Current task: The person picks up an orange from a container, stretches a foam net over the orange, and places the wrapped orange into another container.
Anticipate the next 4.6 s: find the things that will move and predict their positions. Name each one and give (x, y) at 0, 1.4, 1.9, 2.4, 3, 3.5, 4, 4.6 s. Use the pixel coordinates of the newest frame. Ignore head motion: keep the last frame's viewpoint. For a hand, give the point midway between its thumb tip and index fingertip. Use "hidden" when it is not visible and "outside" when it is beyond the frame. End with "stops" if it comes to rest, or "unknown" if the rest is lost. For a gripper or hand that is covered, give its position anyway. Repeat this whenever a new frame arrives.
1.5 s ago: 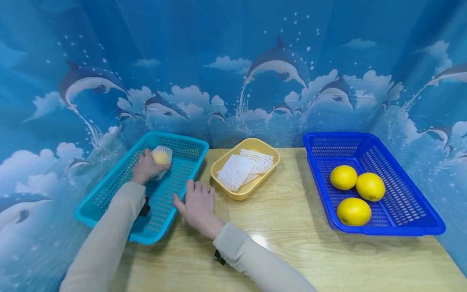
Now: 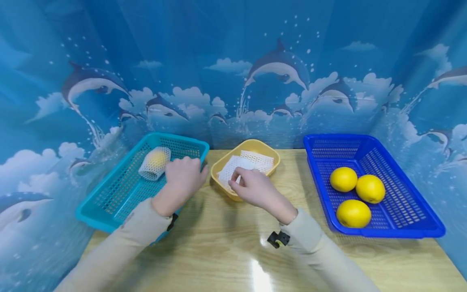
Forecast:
orange: (344, 179) (344, 179) (341, 180) (340, 180) (339, 179) (338, 173) (333, 167) (319, 169)
left hand: (200, 172) (304, 186) (325, 200) (324, 201) (325, 201) (325, 199) (323, 202) (309, 212)
right hand: (230, 184) (341, 166) (338, 171) unknown

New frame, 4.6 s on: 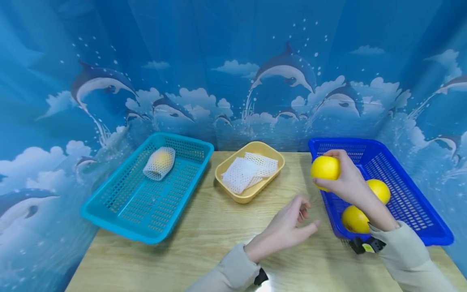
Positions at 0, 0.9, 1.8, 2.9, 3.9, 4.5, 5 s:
orange: (326, 172) (290, 199) (263, 230) (260, 233) stops
left hand: (315, 215) (277, 233) (263, 230) stops
right hand: (321, 166) (285, 198) (258, 231) (265, 227) (262, 217) (259, 191) (247, 180)

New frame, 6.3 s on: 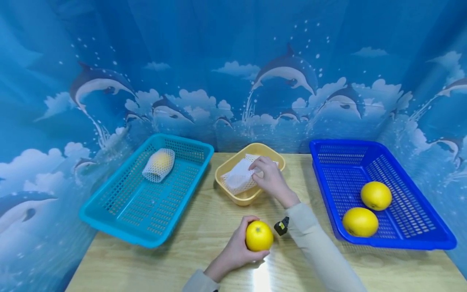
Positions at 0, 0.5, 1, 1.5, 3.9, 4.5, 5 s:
white foam net: (242, 174) (251, 164) (259, 170) (262, 182) (265, 220) (259, 226) (260, 232)
left hand: (263, 236) (263, 236) (264, 235) (249, 215) (241, 212) (241, 215) (243, 219)
right hand: (252, 172) (262, 165) (267, 174) (270, 190) (272, 210) (271, 212) (268, 218)

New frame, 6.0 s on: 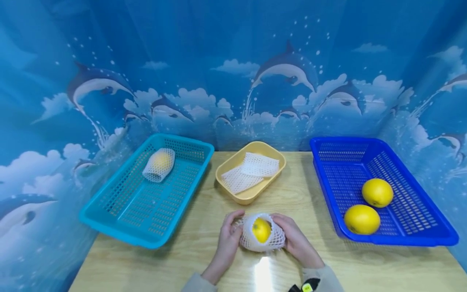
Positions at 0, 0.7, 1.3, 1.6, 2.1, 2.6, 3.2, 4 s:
orange: (260, 232) (261, 231) (260, 231) (257, 231) (254, 226) stops
white foam net: (261, 234) (263, 233) (260, 233) (258, 232) (255, 229) stops
left hand: (243, 220) (259, 226) (263, 232) (260, 233) (259, 228) stops

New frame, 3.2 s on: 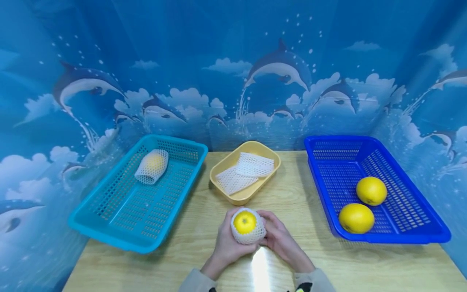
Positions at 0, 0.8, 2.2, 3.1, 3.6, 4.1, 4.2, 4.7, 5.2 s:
orange: (247, 225) (249, 225) (253, 222) (255, 223) (258, 223) (258, 220) (258, 219) (253, 223) (251, 225)
white foam net: (248, 227) (250, 227) (253, 226) (255, 227) (258, 226) (258, 223) (258, 222) (253, 224) (252, 227)
left hand: (251, 226) (252, 229) (250, 220) (247, 217) stops
right hand: (258, 218) (260, 218) (265, 218) (266, 216) (269, 217) (272, 215) (272, 214) (266, 217) (263, 221)

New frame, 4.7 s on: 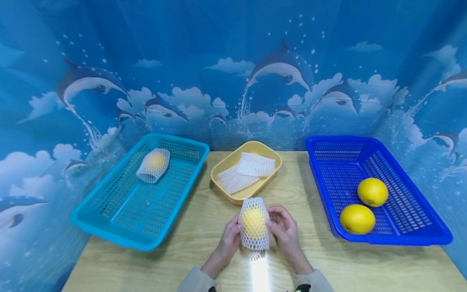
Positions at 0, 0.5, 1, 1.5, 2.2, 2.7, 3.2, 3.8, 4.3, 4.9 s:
orange: (253, 222) (252, 225) (244, 226) (234, 229) (202, 230) (173, 208) (159, 166) (172, 149) (181, 162) (183, 167)
white foam net: (254, 224) (252, 226) (245, 227) (236, 233) (204, 235) (176, 212) (162, 169) (173, 152) (182, 163) (183, 168)
left hand: (245, 215) (247, 217) (246, 217) (239, 223) (210, 224) (183, 201) (167, 159) (173, 144) (179, 157) (181, 162)
right hand: (266, 217) (264, 221) (258, 219) (256, 214) (222, 199) (193, 197) (183, 198) stops

